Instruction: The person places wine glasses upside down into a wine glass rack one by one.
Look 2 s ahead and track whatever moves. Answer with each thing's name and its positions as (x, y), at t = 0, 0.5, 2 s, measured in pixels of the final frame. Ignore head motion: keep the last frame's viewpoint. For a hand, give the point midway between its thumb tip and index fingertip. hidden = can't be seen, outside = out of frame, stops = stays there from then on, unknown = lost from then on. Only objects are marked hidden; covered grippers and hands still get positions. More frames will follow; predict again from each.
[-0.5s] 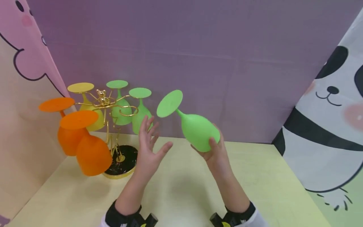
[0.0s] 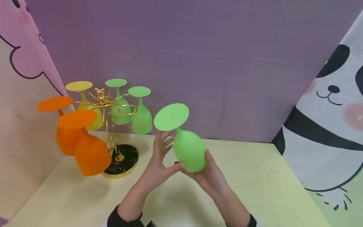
green plastic wine glass: (186, 144) (186, 150) (152, 131)
left hand: (174, 144) (183, 150) (156, 135)

